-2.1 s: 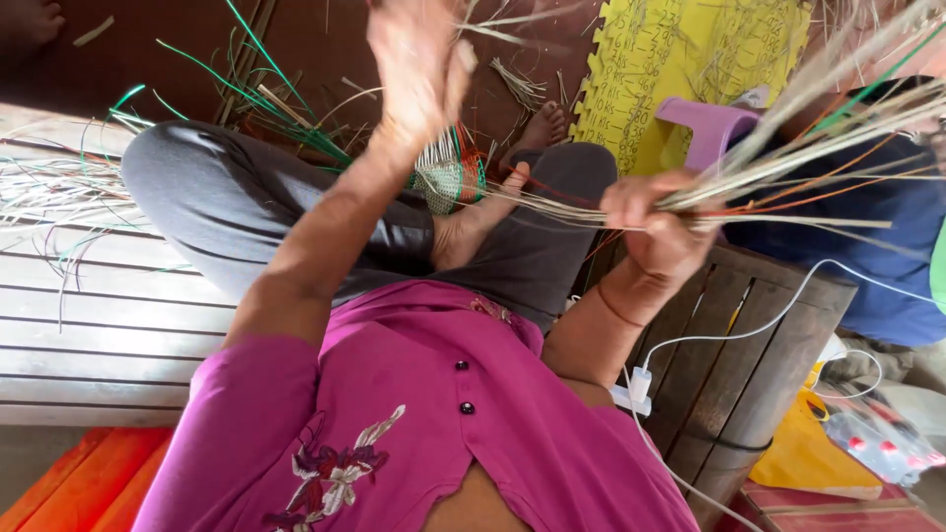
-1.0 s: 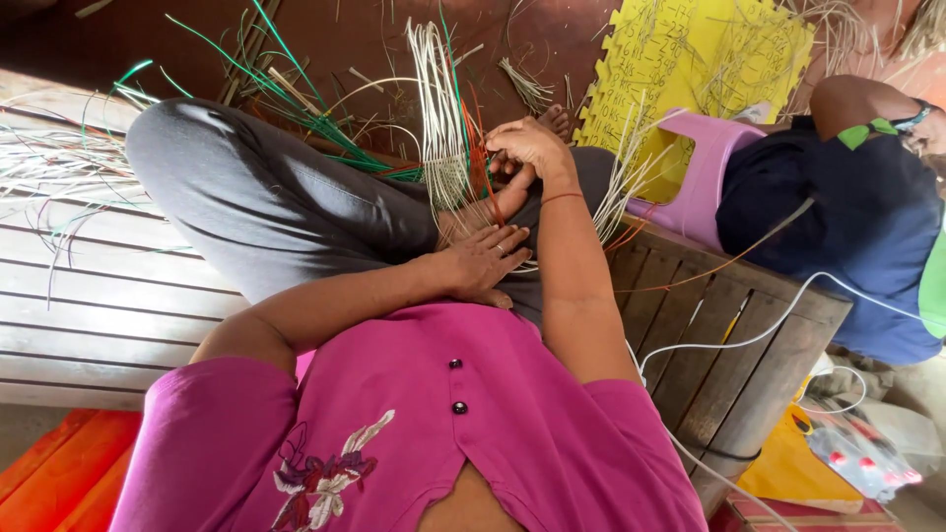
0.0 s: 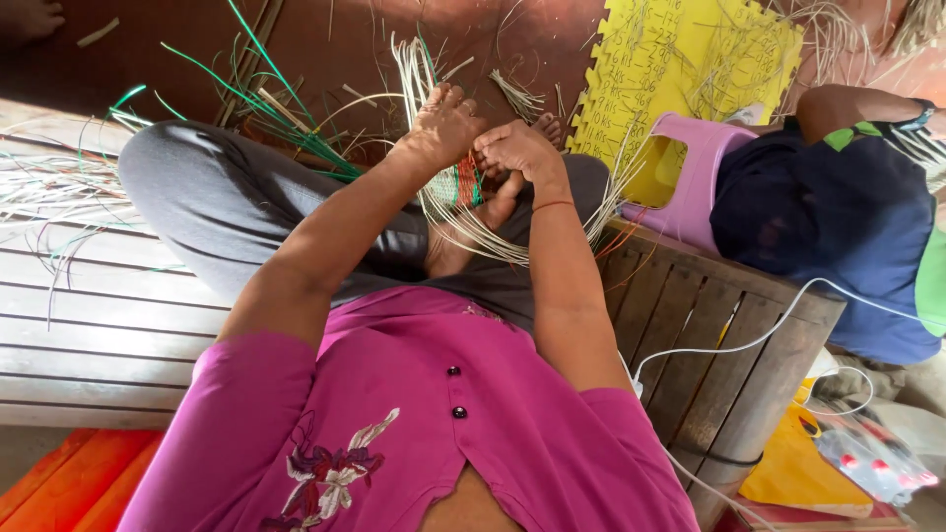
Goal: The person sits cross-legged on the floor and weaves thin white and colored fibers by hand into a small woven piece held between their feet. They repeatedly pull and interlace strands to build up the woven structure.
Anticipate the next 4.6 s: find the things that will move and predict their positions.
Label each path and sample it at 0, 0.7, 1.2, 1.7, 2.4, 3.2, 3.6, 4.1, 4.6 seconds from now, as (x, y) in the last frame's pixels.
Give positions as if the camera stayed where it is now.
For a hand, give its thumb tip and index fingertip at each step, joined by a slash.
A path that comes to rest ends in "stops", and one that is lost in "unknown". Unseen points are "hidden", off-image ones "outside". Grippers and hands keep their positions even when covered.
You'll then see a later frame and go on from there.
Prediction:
small woven piece with long loose fibers: (454, 180) (449, 176) (442, 177) (433, 176) (453, 179) stops
left hand: (463, 133)/(478, 129) (446, 130)/(443, 119) (476, 162)/(474, 155) (488, 240)/(488, 191) (467, 157)/(463, 151) (455, 137)/(448, 142) (464, 144)/(449, 133) (464, 162)/(458, 156) (450, 132)/(441, 135)
right hand: (486, 155)/(473, 148) (470, 135)/(465, 134) (461, 118)/(459, 113) (685, 52)/(664, 55) (458, 138)/(460, 135) (453, 132)/(468, 158) (497, 109)/(499, 106) (468, 142)/(457, 148) (458, 136)/(459, 137)

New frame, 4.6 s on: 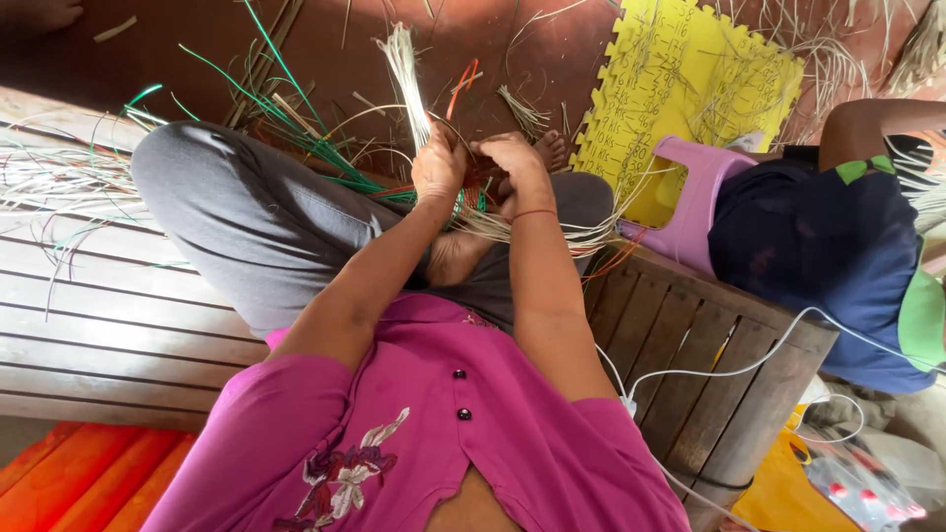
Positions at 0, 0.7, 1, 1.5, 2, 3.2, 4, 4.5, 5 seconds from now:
small woven piece with long loose fibers: (464, 189) (465, 194) (462, 193) (459, 195) (447, 188) stops
left hand: (460, 142)/(451, 145) (468, 160)/(457, 159) (461, 154)/(447, 148) (485, 156)/(493, 133) (397, 162)/(405, 169) (411, 167)/(418, 169) (419, 150)/(416, 146) (466, 155)/(451, 136) (439, 130)/(447, 134)
right hand: (467, 146)/(468, 148) (466, 121)/(452, 126) (467, 145)/(474, 170) (620, 108)/(623, 79) (471, 152)/(472, 150) (479, 156)/(477, 149) (467, 146)/(469, 133) (470, 134)/(469, 124) (622, 61)/(640, 44)

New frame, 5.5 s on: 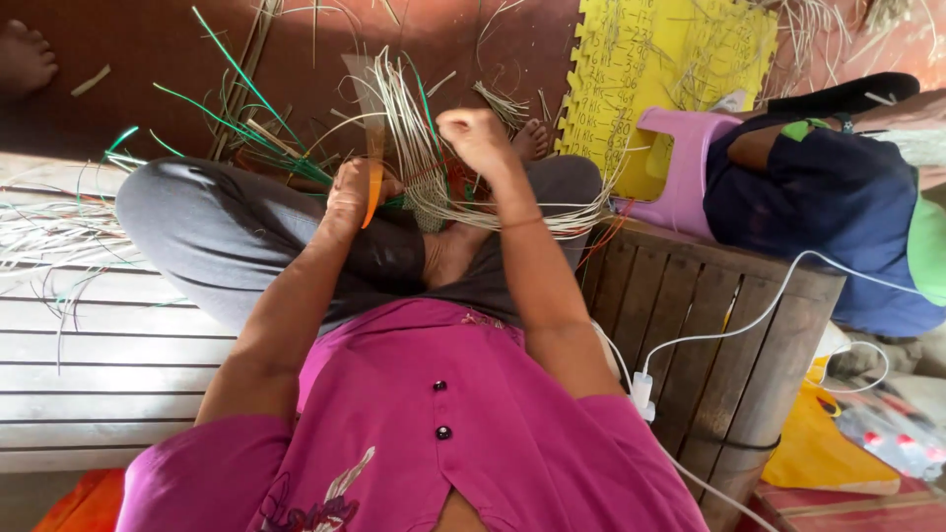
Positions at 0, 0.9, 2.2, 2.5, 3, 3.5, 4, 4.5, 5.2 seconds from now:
orange fiber strand: hidden hidden (404, 180) (415, 173) (336, 108) (280, 152) (392, 193) stops
left hand: (399, 181)/(398, 181) (397, 188)/(400, 181) (149, 119)/(161, 100) (401, 177)/(401, 175) (401, 153)/(401, 151) (404, 151)/(394, 154) (402, 261)/(400, 261) (107, 190)/(158, 178) (161, 127)/(170, 113)
right hand: (436, 136)/(429, 126) (447, 157)/(449, 155) (463, 161)/(479, 166) (459, 158)/(461, 155) (462, 159)/(463, 156) (463, 158)/(461, 156) (463, 148)/(459, 143) (459, 144)/(457, 141) (455, 163)/(453, 159)

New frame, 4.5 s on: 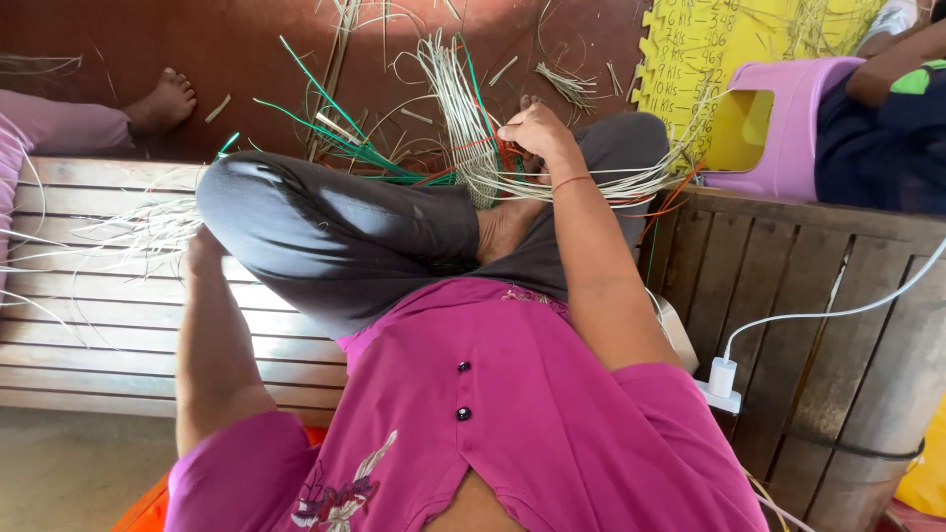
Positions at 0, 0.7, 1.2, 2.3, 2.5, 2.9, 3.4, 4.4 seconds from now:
small woven piece with long loose fibers: (483, 171) (477, 188) (473, 178) (472, 185) (472, 185) (472, 178) (470, 192) (467, 189)
orange fiber strand: (429, 176) (429, 176) hidden (389, 224) (393, 225) (387, 216) (367, 215) (368, 214)
left hand: (211, 196)/(248, 184) (240, 138)/(247, 126) (456, 165)/(456, 158) (452, 174)/(449, 160) (453, 166)/(446, 144) (461, 159)/(458, 156) (447, 168)/(443, 165) (450, 168)/(448, 158)
right hand: (501, 131)/(502, 129) (496, 150)/(496, 147) (441, 184)/(414, 166) (459, 168)/(462, 167) (454, 179)/(462, 179) (441, 157)/(454, 149) (454, 188)/(458, 181) (444, 177)/(447, 162)

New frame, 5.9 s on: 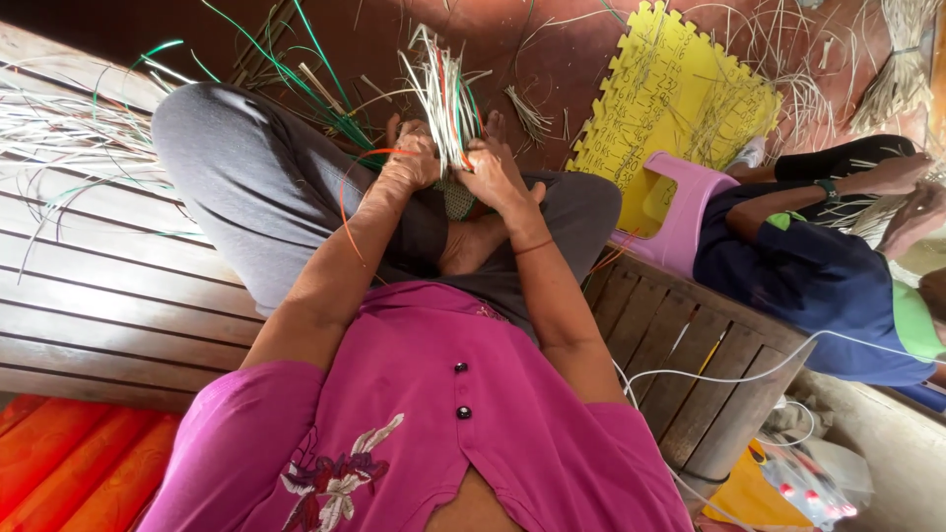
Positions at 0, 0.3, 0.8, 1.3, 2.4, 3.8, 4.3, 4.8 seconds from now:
orange fiber strand: (344, 180) (349, 169) (349, 166) (354, 157) (348, 162) (345, 163) (370, 136) (352, 140)
left hand: (445, 161)/(433, 145) (457, 163)/(449, 146) (447, 157)/(432, 148) (449, 161)/(443, 153) (445, 154)/(440, 152) (449, 156)/(440, 161) stops
right hand: (454, 172)/(459, 161) (450, 152)/(467, 148) (455, 159)/(470, 140) (459, 158)/(471, 159) (463, 168)/(471, 161) (468, 169)/(471, 162) (466, 149)/(479, 152) (477, 144)/(492, 150)

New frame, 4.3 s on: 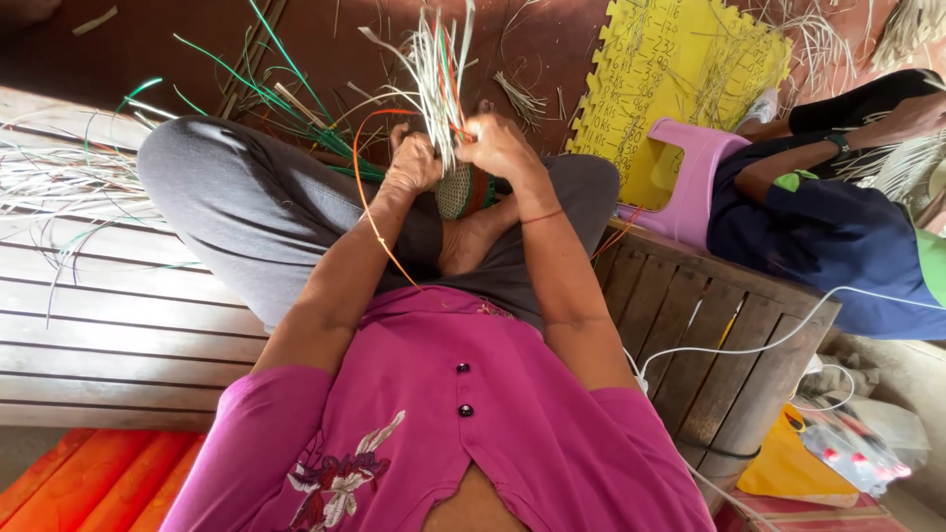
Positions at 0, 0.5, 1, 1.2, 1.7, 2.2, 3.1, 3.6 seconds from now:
orange fiber strand: (356, 145) (338, 152) (334, 147) (334, 157) (332, 145) (329, 137) (326, 144) (337, 127)
right hand: (453, 147)/(466, 148) (463, 140)/(479, 145) (461, 160)/(460, 148) (460, 171)/(476, 170) (467, 167)/(480, 168) (463, 153)/(471, 154) (469, 170)/(479, 169) (471, 154)/(476, 156)

